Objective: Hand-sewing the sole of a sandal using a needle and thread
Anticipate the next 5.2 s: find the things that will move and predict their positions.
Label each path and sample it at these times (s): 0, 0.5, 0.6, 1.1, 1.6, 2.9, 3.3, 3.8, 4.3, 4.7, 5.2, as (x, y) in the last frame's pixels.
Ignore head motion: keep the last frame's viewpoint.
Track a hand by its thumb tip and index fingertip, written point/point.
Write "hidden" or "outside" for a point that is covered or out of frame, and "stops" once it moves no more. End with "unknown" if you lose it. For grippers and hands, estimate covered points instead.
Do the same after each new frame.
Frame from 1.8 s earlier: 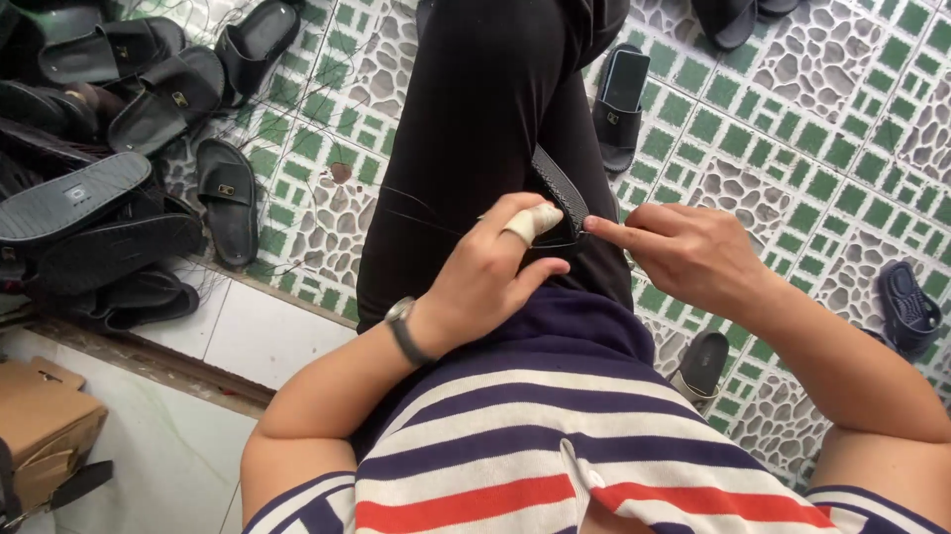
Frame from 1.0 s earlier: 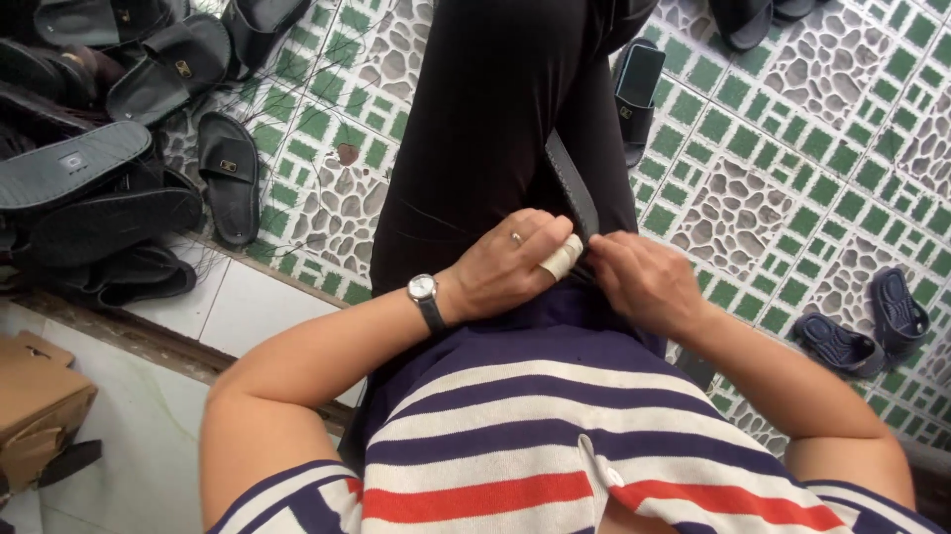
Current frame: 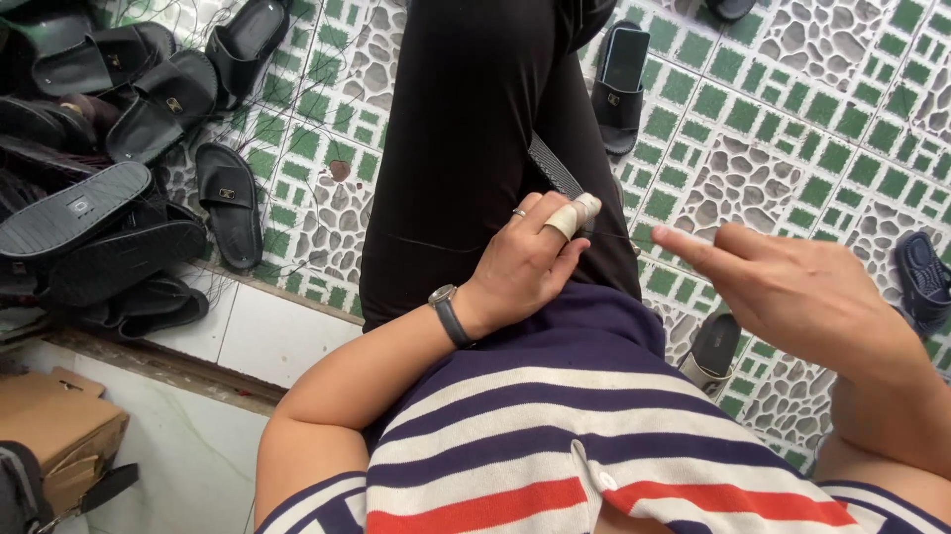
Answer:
black slide sandal with stitched sole: (553, 175) (553, 178) (553, 178) (553, 178) (553, 178) (542, 180) (550, 200) (555, 168) (591, 163) stops
wooden-handled sewing awl: hidden (596, 258) (606, 257) (720, 225) hidden (712, 213) hidden hidden hidden hidden (677, 307)
thin dark sewing thread: (612, 236) (556, 245) (554, 242) (545, 227) hidden (402, 243) hidden hidden hidden hidden hidden
left hand: (577, 239)/(588, 202) (558, 268)/(567, 195) (550, 245)/(557, 210) (472, 220)/(458, 181) (547, 228)/(558, 246) (559, 246)/(540, 217) (577, 276)/(551, 255) (574, 283)/(559, 262) (600, 305)/(611, 299) (619, 298)/(623, 265) (615, 295)/(616, 224)
right hand: (688, 272)/(649, 222) (575, 258)/(566, 249) (579, 263)/(582, 258) (698, 205)/(695, 178) (588, 228)/(561, 218) (625, 231)/(579, 209) (609, 269)/(579, 249) (584, 279)/(578, 266) (626, 281)/(621, 260) (651, 282)/(632, 260) (637, 306)/(635, 294)

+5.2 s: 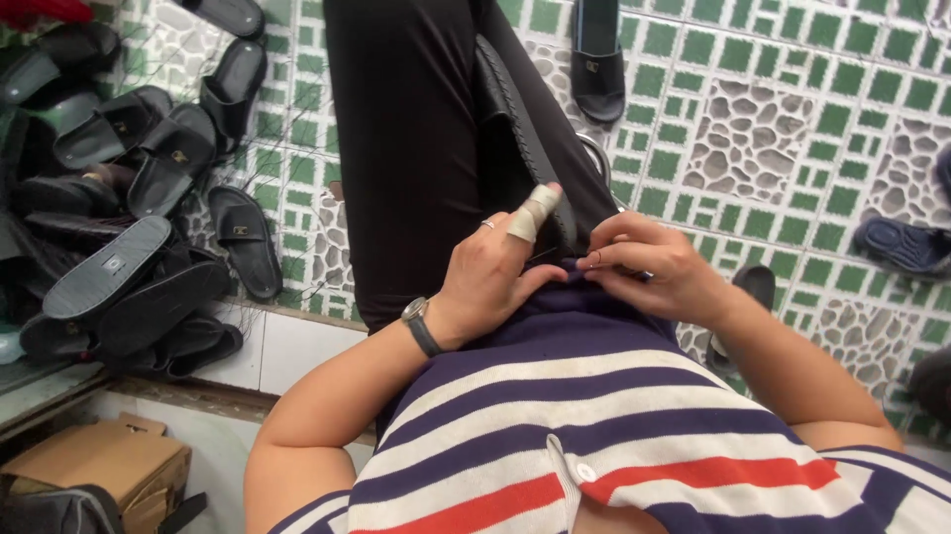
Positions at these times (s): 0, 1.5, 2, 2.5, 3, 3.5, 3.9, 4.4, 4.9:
black slide sandal with stitched sole: (520, 141) (520, 141) (520, 141) (497, 146) (490, 145) (494, 150) (485, 144) (468, 154) (468, 154)
wooden-handled sewing awl: (636, 273) (597, 268) (622, 253) (627, 250) (631, 248) (582, 256) (659, 243) (709, 256) (771, 271)
thin dark sewing thread: hidden hidden hidden (407, 213) (387, 203) (496, 226) (586, 245) hidden hidden
left hand: (568, 272)/(552, 201) (526, 293)/(525, 296) (549, 283)/(522, 267) (533, 270)/(513, 229) (546, 257)/(524, 227) (524, 255)/(529, 233) (557, 256)/(554, 231) (522, 300)/(537, 218) (492, 235)/(492, 233)
right hand: (596, 280)/(592, 268) (584, 253)/(560, 239) (585, 268)/(573, 227) (598, 244)/(557, 232) (568, 250)/(546, 231) (568, 263)/(557, 235) (655, 274)/(599, 236) (570, 289)/(544, 274) (842, 258)/(835, 281)

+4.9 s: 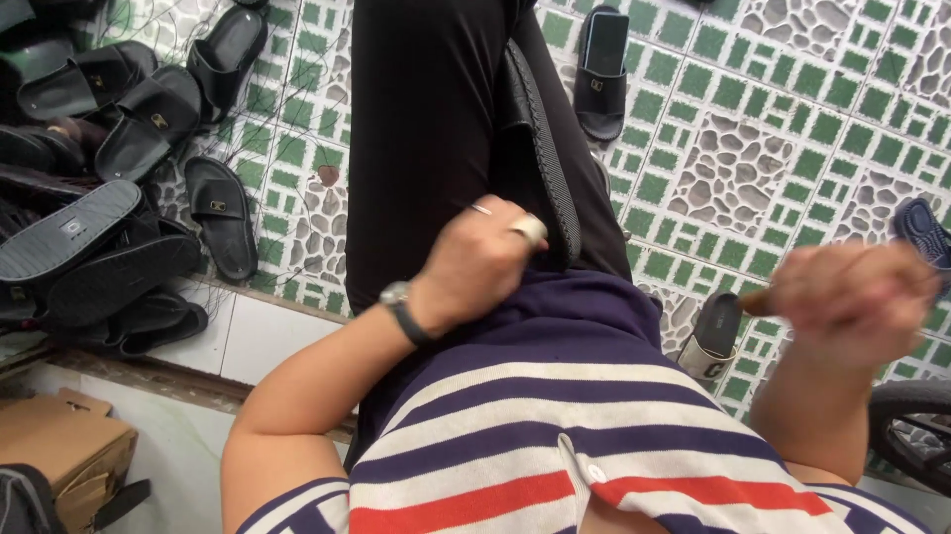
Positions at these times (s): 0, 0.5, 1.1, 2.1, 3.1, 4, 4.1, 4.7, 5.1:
wooden-handled sewing awl: (788, 297) (637, 280) (609, 261) (690, 252) hidden hidden hidden (869, 194) (618, 259)
left hand: (523, 232)/(522, 230) (554, 275)/(520, 268) (537, 165)/(546, 190) (563, 266)/(541, 233) (585, 267)/(581, 234) (562, 304)/(566, 221) (571, 301)/(576, 226) (347, 133)/(263, 69) (565, 285)/(571, 299)
right hand: (858, 292)/(849, 312) (597, 259)/(583, 233) (584, 239)/(559, 222) (614, 252)/(577, 231) (628, 257)/(587, 230) (575, 289)/(564, 279) (573, 283)/(568, 277) (834, 147)/(863, 134) (602, 231)/(569, 219)

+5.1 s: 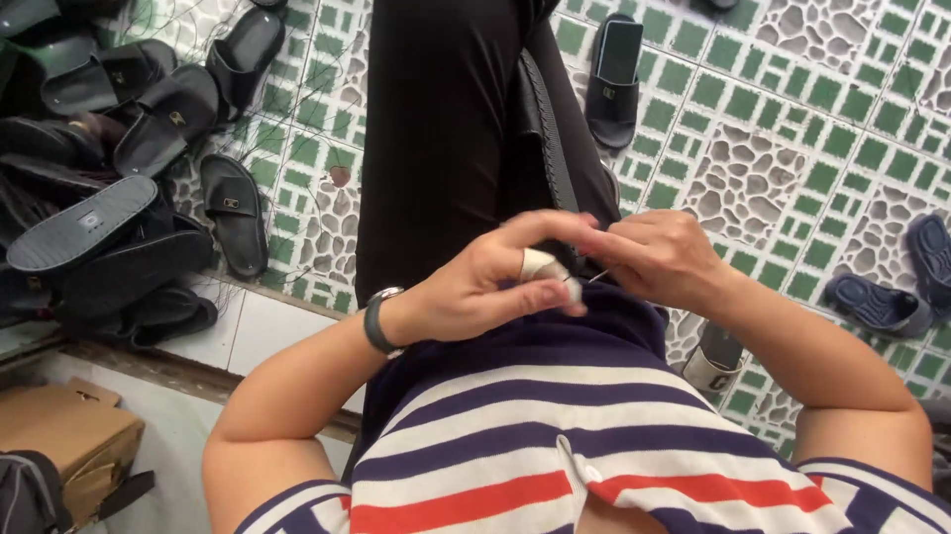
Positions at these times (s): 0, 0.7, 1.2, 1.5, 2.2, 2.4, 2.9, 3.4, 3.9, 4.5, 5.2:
wooden-handled sewing awl: (617, 266) (670, 245) (709, 230) (683, 231) hidden hidden hidden hidden hidden (702, 233) (709, 239)
thin dark sewing thread: hidden (447, 207) (407, 223) (407, 223) (410, 224) (410, 223) (422, 233) hidden hidden hidden hidden
left hand: (562, 288)/(568, 303) (360, 169)/(361, 153) (570, 272)/(542, 234) (573, 265)/(545, 235) (546, 259)/(547, 266) (540, 247)/(545, 262) (561, 247)/(569, 221) (582, 251)/(600, 227) (592, 267)/(575, 231) (576, 263)/(561, 210) (605, 328)/(595, 324)
right hand: (601, 238)/(569, 226) (612, 245)/(583, 231) (629, 241)/(584, 231) (617, 242)/(579, 227) (624, 245)/(609, 225) (621, 249)/(610, 227) (609, 252)/(596, 230) (612, 256)/(599, 240) (639, 248)/(598, 233) (624, 241)/(586, 226) (577, 238)/(594, 235)

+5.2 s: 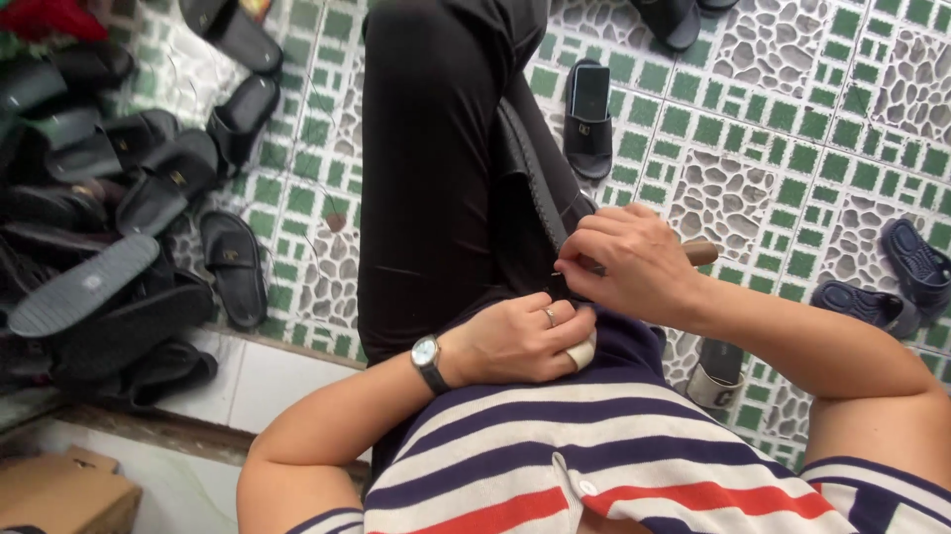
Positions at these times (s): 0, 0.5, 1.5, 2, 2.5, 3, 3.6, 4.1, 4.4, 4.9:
black slide sandal with stitched sole: (526, 193) (534, 182) (517, 184) (517, 184) (507, 181) (514, 175) stops
wooden-handled sewing awl: (676, 255) (673, 256) (668, 259) (644, 266) (620, 273) (597, 280) (767, 211) (595, 275) (593, 259) (634, 243)
thin dark sewing thread: hidden hidden hidden hidden (580, 266) (534, 255) (474, 240) (460, 238) (453, 238) (441, 237)
left hand: (588, 343)/(579, 341) (581, 271)/(580, 272) (548, 297)/(553, 288) (547, 285)/(540, 251) (564, 273)/(555, 255) (552, 312)/(554, 234) (433, 238)/(441, 226) (543, 297)/(540, 299) (520, 204)/(530, 226) (351, 198)/(358, 187)
right hand: (557, 262)/(572, 259) (599, 261)/(606, 251) (592, 264)/(569, 252) (578, 273)/(563, 256) (649, 283)/(602, 254) (569, 288)/(554, 284) (792, 148)/(798, 158) (580, 256)/(567, 250) (566, 240)/(539, 235) (592, 254)/(565, 246)

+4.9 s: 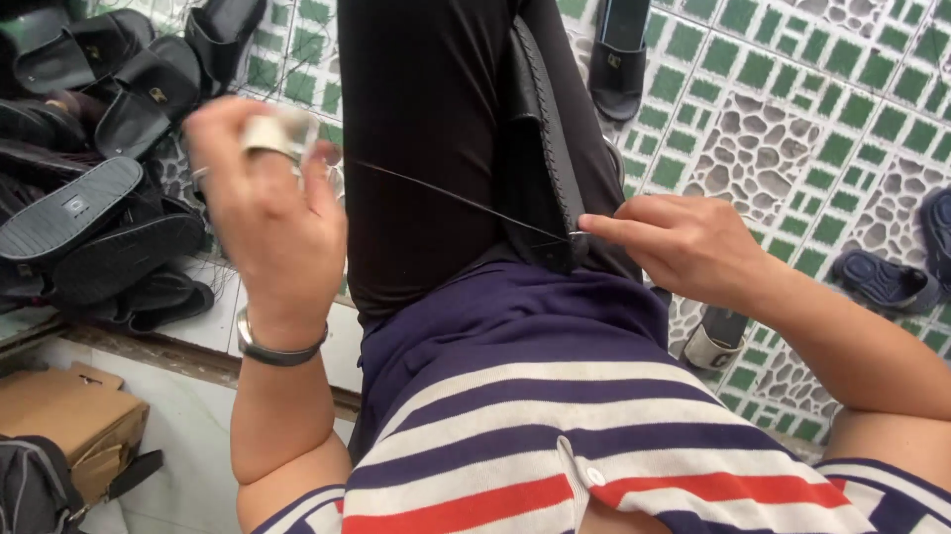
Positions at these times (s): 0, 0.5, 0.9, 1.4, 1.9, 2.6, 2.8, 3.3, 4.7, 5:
wooden-handled sewing awl: (673, 224) (726, 210) (685, 228) (673, 240) (661, 252) (656, 233) (649, 250) (656, 227) (644, 231) hidden
thin dark sewing thread: (453, 196) hidden hidden hidden hidden hidden hidden hidden hidden (467, 229)
left hand: (349, 154)/(357, 142) (576, 260)/(551, 216) (571, 262)/(540, 239) (557, 254)/(559, 218) (575, 259)/(565, 196) (549, 269)/(551, 200) (553, 270)/(557, 204) (560, 241)/(533, 228) (559, 264)/(537, 269) (363, 174)/(334, 120)
right hand: (623, 231)/(593, 220) (639, 233)/(586, 216) (603, 245)/(592, 234) (607, 252)/(591, 228) (626, 272)/(605, 241) (610, 247)/(612, 233) (599, 254)/(592, 256) (641, 194)/(636, 216) (607, 248)/(598, 202) (629, 226)/(586, 211)

